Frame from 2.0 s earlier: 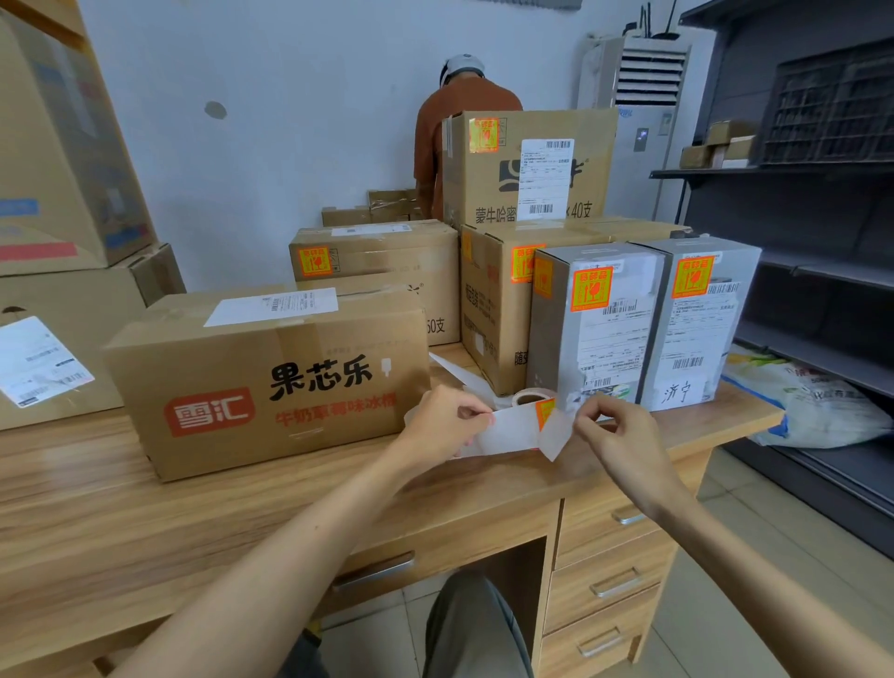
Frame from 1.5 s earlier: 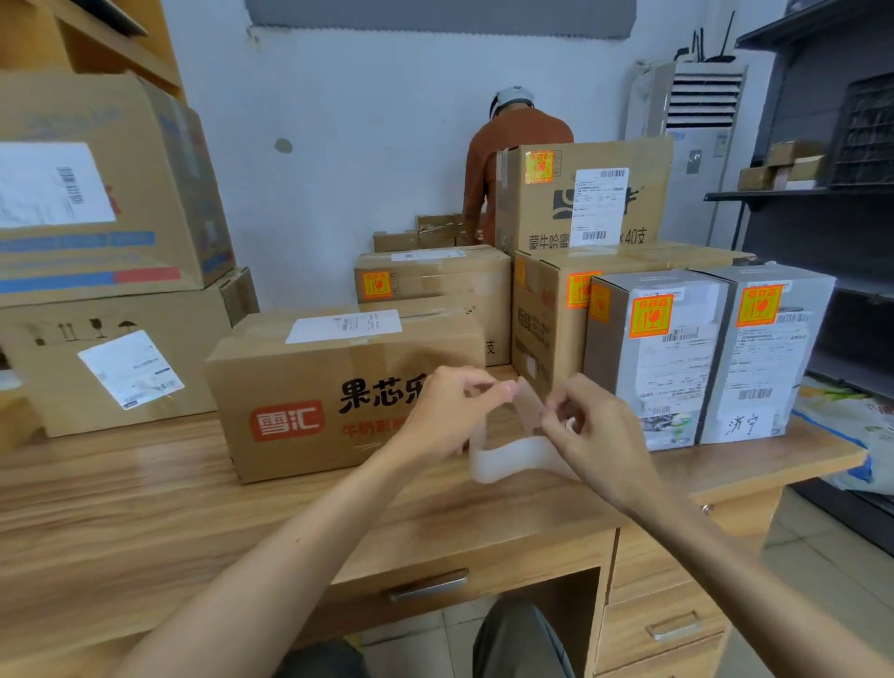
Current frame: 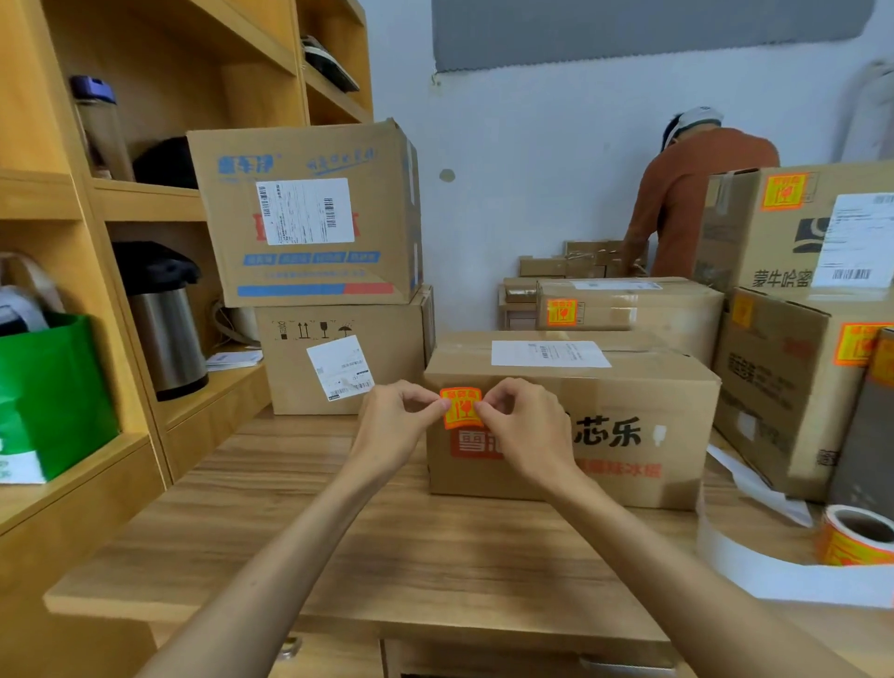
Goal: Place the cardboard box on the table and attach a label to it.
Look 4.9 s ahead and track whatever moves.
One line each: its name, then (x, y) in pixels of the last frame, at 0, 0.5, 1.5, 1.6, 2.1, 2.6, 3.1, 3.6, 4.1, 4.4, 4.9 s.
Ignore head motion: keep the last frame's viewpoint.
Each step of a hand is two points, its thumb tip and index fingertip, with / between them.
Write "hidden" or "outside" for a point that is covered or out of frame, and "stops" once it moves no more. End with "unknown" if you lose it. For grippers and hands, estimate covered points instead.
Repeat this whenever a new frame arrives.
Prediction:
cardboard box with red and black print: (570, 417) (570, 417) (570, 417) (570, 417) (570, 417) (570, 417) (597, 431) (591, 458) (524, 493) (466, 494) (499, 446)
orange fragile sticker: (462, 407) (449, 399) (470, 409) (471, 409) (472, 409) (473, 410) (479, 428) (507, 464) (572, 505) hidden hidden
left hand: (448, 399)/(445, 403) (435, 385)/(430, 393) (458, 392)/(456, 375) (458, 392)/(457, 376) (468, 426)/(454, 382) (461, 399)/(458, 384) (459, 402)/(459, 396) (443, 370)/(427, 353) (399, 428)/(402, 403) (376, 459)/(381, 411) (437, 431)/(427, 385)
right hand: (479, 398)/(484, 409) (466, 389)/(469, 399) (483, 390)/(503, 384) (485, 391)/(503, 384) (476, 424)/(504, 387) (487, 390)/(506, 387) (487, 432)/(512, 400) (532, 438)/(540, 424) (588, 493)/(575, 413) (540, 505)/(550, 392) (571, 431)/(570, 378)

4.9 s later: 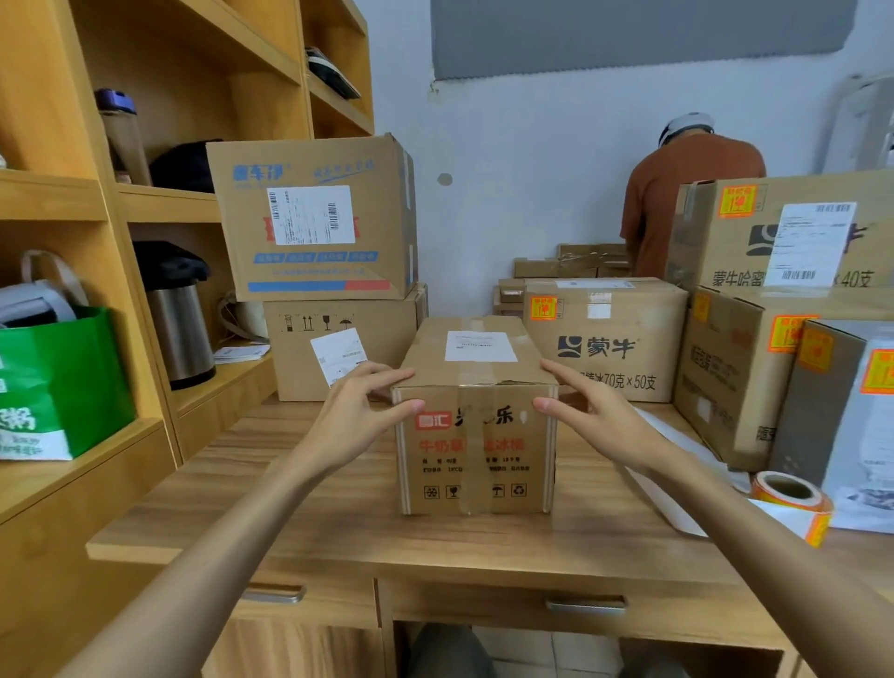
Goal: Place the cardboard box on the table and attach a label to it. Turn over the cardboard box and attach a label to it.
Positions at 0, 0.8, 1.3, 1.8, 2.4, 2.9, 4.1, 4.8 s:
cardboard box with red and black print: (476, 417) (484, 399) stops
roll of orange labels with white backing strip: (788, 500) (782, 499) (779, 498) (754, 504) (742, 507) (746, 503) (750, 497) (748, 493)
orange fragile sticker: hidden hidden hidden (736, 513) (731, 513) (726, 512) (733, 519) (756, 511)
left hand: (423, 402)/(416, 366) (524, 409)/(527, 389) (735, 505)/(722, 482) (646, 479)/(638, 486) (699, 489)/(726, 466) (697, 495)/(695, 500) (720, 500)/(728, 517) (701, 482)/(707, 493)
right hand: (537, 403)/(540, 361) (614, 421)/(614, 404) (778, 500)/(782, 501) (764, 511)/(766, 502) (759, 510)/(766, 503) (752, 504)/(770, 489) (731, 506)/(743, 520) (768, 509)/(776, 522)

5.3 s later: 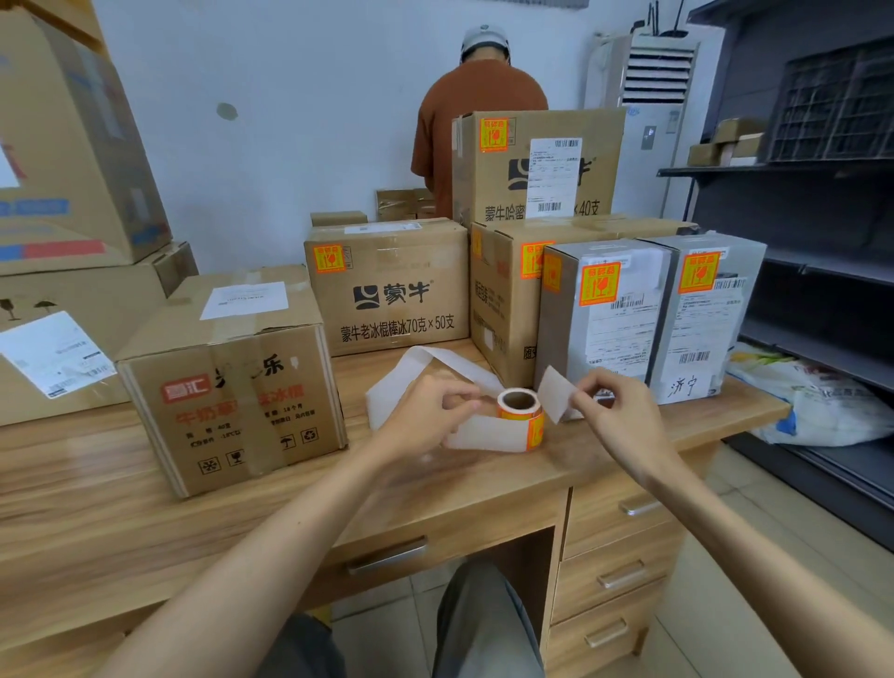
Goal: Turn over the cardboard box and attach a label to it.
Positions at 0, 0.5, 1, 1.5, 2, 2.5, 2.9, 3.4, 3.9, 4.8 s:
orange fragile sticker: (555, 394) (405, 379) (266, 389) (192, 410) (173, 387) (169, 380) stops
left hand: (477, 400)/(485, 393) (405, 341)/(409, 369) (243, 386)/(249, 398) (170, 411)/(173, 418) (156, 381)/(157, 395) (147, 376)/(146, 391) (150, 373)/(142, 391) (153, 358)/(147, 339) (146, 362)/(146, 343) (164, 396)/(146, 347)
right hand: (574, 398)/(574, 409) (427, 375)/(437, 381) (292, 375)/(312, 382) (212, 399)/(219, 407) (192, 374)/(204, 381) (187, 364)/(200, 375) (187, 364)/(208, 378) (184, 361)/(212, 337) (187, 361)/(211, 342) (191, 391)/(223, 346)

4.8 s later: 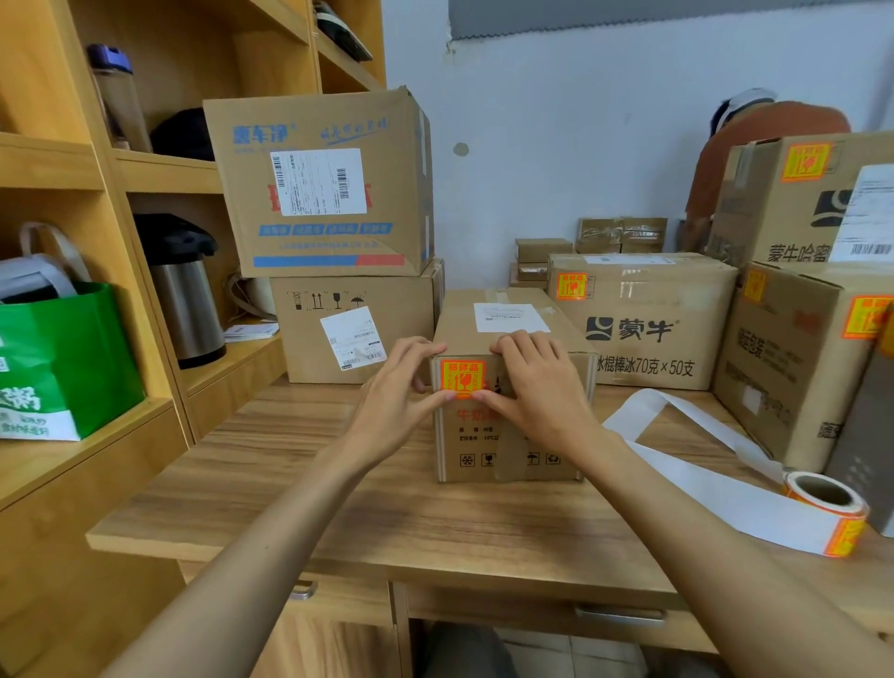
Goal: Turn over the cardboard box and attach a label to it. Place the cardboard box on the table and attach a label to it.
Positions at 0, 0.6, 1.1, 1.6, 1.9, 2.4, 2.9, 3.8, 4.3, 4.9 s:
cardboard box with red and black print: (511, 387) (511, 387) (481, 394) (435, 405) (452, 405) (463, 403) (540, 392) (637, 378) stops
orange fragile sticker: hidden hidden hidden (454, 405) (411, 401) (411, 400) (451, 376) (542, 350) stops
orange fragile sticker: (462, 377) (462, 379) (419, 386) (332, 379) (326, 363) hidden hidden hidden hidden hidden
left hand: (454, 392)/(447, 348) (453, 395)/(449, 349) (407, 403)/(408, 350) (335, 347)/(337, 339) (331, 347)/(319, 332) (399, 399)/(367, 340) (457, 389)/(436, 328) (549, 356)/(529, 309) (471, 309)/(461, 284) (270, 229)/(238, 213)
right hand: (473, 392)/(500, 357) (476, 388)/(498, 358) (447, 399)/(451, 350) (452, 377)/(447, 353) (488, 347)/(488, 328) (579, 314)/(583, 320) (656, 331)/(670, 351) (703, 358)/(715, 337) (587, 295)/(600, 279) (399, 225)/(426, 215)

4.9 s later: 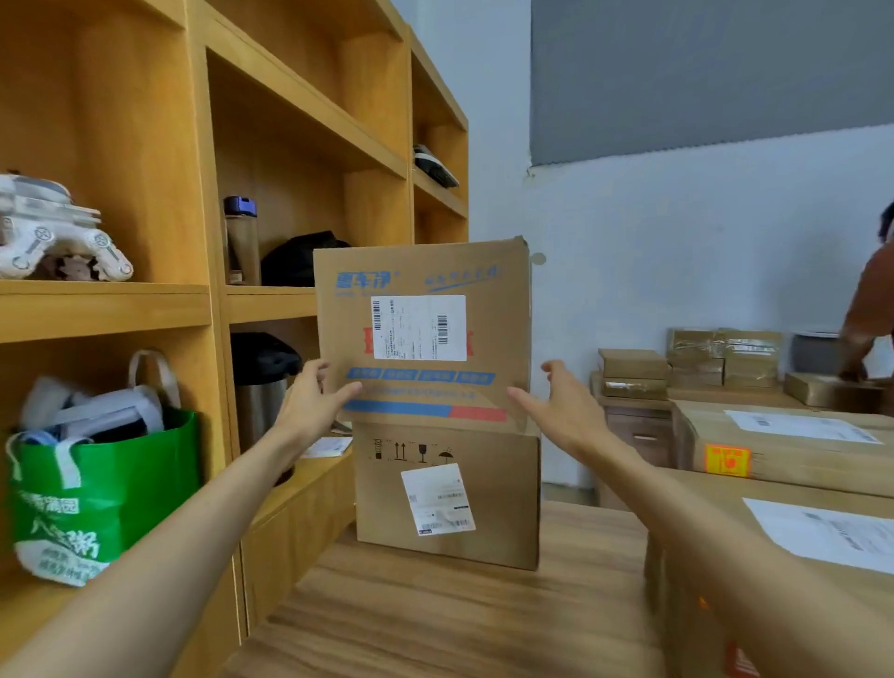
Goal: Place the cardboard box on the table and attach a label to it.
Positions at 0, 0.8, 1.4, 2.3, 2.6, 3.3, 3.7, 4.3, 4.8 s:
large cardboard box with blue print: (422, 335) (439, 331) (485, 397) (483, 577) (514, 570) (464, 564) stops
left hand: (362, 382)/(330, 360) (351, 362)/(334, 334) (346, 469)/(328, 403) outside/(326, 595) outside/(358, 603) outside outside outside outside
right hand: (509, 388)/(539, 371) (525, 375)/(552, 345) (644, 507)/(677, 445) outside/(678, 649) outside/(712, 659) outside outside outside outside

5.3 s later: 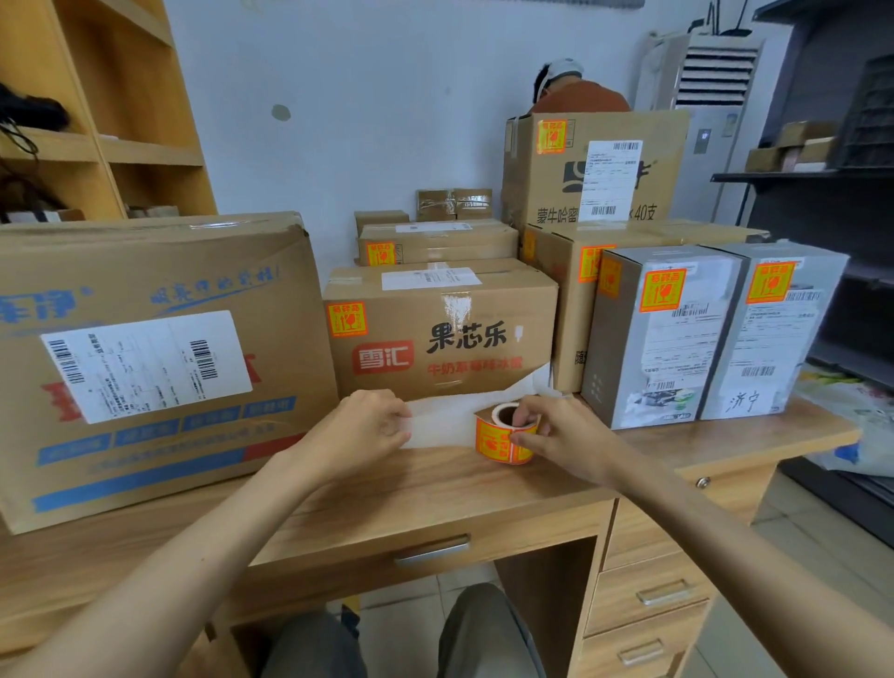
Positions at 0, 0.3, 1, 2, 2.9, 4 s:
left hand: (408, 428)/(412, 414) (463, 423)/(483, 377) (470, 429)/(472, 434) (468, 432)/(480, 439) (472, 431)/(483, 434) (477, 434)/(486, 435)
right hand: (511, 437)/(514, 431) (508, 433)/(510, 427) (513, 427)/(517, 421) (474, 434)/(490, 439) (478, 432)/(484, 435) (481, 435)/(484, 442)

